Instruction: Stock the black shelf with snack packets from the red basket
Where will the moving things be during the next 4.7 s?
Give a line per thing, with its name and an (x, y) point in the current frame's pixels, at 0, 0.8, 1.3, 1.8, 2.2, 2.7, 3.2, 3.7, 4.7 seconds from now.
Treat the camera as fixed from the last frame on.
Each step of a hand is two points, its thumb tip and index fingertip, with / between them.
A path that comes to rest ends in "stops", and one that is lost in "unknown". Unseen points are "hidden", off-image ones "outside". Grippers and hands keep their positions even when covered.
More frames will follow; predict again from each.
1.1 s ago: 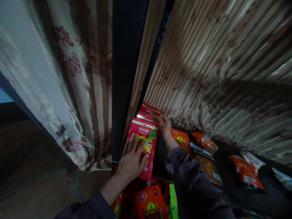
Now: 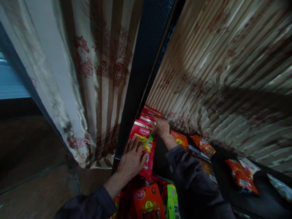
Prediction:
red snack packet with yellow sticks picture: (141, 146) (143, 145) (145, 144) (144, 143) (146, 139) (144, 137) (142, 138) stops
left hand: (145, 153)/(144, 144) (145, 152)/(146, 143) (142, 153)/(145, 143) (144, 183)/(144, 163) (147, 178)/(144, 159) (143, 170)/(141, 155) (142, 166)/(141, 151) (144, 160)/(143, 147) (143, 160)/(142, 147)
right hand: (150, 123)/(153, 122) (153, 122)/(154, 117) (146, 147)/(143, 139) (144, 147)/(147, 137) (149, 143)/(152, 135) (149, 141)/(149, 134) (150, 144)/(153, 137) (153, 139)/(156, 134) (152, 146)/(156, 140)

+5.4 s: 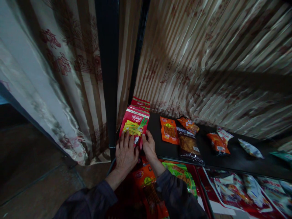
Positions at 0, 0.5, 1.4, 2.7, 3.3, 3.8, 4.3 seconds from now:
left hand: (135, 147)/(133, 136) (137, 150)/(137, 139) (142, 177)/(143, 167) (144, 173)/(146, 173) (161, 192)/(159, 185) (158, 170)/(153, 172) (148, 162)/(147, 166)
right hand: (143, 135)/(144, 130) (158, 163)/(156, 153) (164, 199)/(159, 184) (166, 210)/(160, 210) outside outside (154, 218)/(147, 215)

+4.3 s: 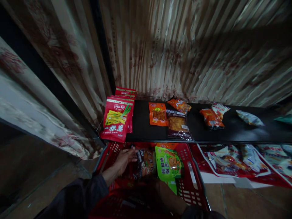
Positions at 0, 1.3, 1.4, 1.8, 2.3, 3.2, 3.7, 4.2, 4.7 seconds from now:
left hand: (136, 148)/(135, 151) (119, 134)/(115, 123) (119, 132)/(115, 123) (126, 138)/(118, 123) (124, 137)/(117, 124) (121, 133)/(118, 123) (122, 133)/(119, 123) (120, 131)/(119, 123) (120, 125)/(116, 117)
right hand: (143, 193)/(139, 192) (126, 126)/(128, 125) (125, 126)/(127, 123) (128, 122)/(127, 121) (128, 117)/(130, 116) (129, 120)/(129, 118) (127, 113)/(128, 114) (128, 108)/(131, 109) (129, 104)/(130, 104)

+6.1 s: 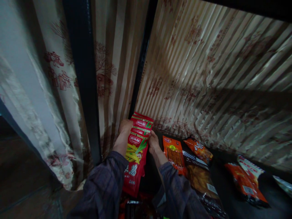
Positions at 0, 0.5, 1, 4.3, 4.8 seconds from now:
right hand: (145, 132)/(146, 130) (151, 128)/(149, 129) (148, 127)/(149, 128) unknown

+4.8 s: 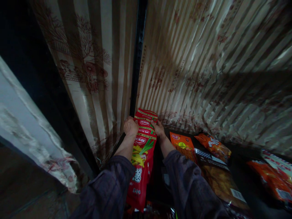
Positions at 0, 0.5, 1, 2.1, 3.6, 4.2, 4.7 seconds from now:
red snack packet with yellow sticks picture: (138, 164) (138, 164) (138, 164) (135, 158) (135, 150) (137, 149) (137, 149)
left hand: (135, 121)/(133, 120) (135, 121)/(133, 120) (136, 118)/(138, 114) (152, 145)/(154, 135) (136, 186)/(134, 161) (135, 179)/(136, 158) (132, 175)/(135, 158)
right hand: (151, 120)/(153, 118) (147, 121)/(144, 118) (136, 134)/(136, 126) (138, 136)/(138, 126) (151, 175)/(150, 157) (146, 164)/(154, 150) (148, 156)/(159, 146)

